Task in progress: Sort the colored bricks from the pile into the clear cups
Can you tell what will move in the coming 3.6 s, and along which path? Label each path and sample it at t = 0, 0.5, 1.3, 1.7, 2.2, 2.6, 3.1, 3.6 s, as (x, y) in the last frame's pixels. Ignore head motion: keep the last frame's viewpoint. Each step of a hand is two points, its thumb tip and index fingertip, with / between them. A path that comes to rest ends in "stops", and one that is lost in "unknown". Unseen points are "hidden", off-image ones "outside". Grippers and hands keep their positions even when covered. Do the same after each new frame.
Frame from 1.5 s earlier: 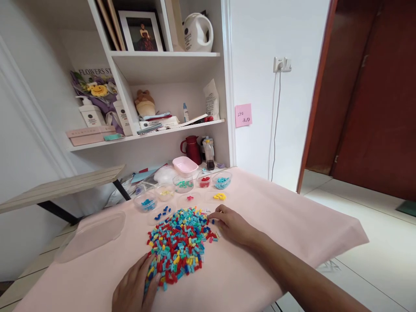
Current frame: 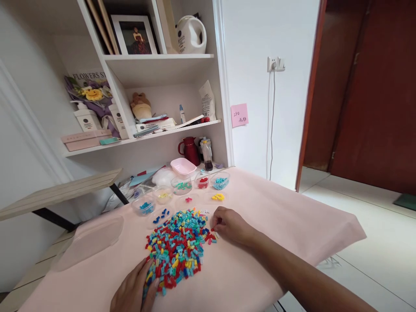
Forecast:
right hand: (219, 228)/(216, 229) (226, 222)/(217, 223) (214, 231)/(208, 232) (214, 233)/(210, 233) (220, 222)/(215, 223) (221, 225)/(214, 221) (223, 224)/(219, 225) (224, 225)/(219, 226)

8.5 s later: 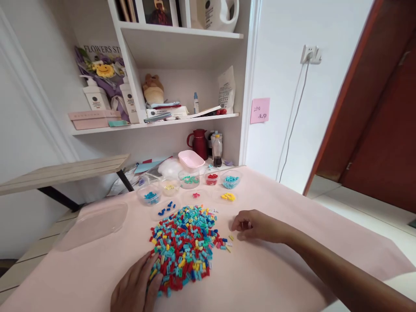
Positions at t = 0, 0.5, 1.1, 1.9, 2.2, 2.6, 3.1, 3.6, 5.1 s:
small red brick: hidden hidden hidden (219, 238) (219, 238) (222, 239) (223, 241) (230, 215) (213, 185)
right hand: (243, 239)/(234, 233) (223, 237)/(214, 235) (232, 233)/(219, 228) (228, 235)/(219, 236) (223, 238)/(217, 238) (227, 235)/(223, 241) (226, 239)/(223, 244) (233, 217)/(232, 217) (215, 189)/(214, 192)

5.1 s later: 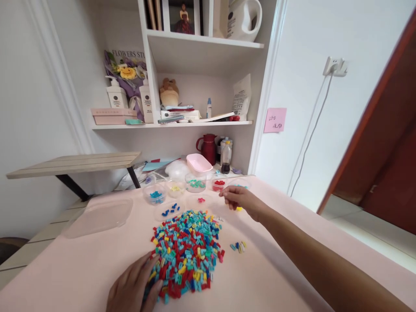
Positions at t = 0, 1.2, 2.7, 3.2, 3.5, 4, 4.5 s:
right hand: (223, 196)/(221, 198) (228, 247)/(221, 245) (229, 248)/(224, 245) (227, 254)/(221, 246) (225, 256)/(222, 249) (224, 257)/(220, 249) (223, 251)/(222, 252)

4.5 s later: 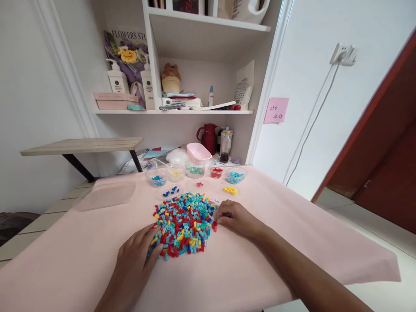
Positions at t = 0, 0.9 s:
right hand: (217, 223)/(216, 224) (216, 191)/(217, 195)

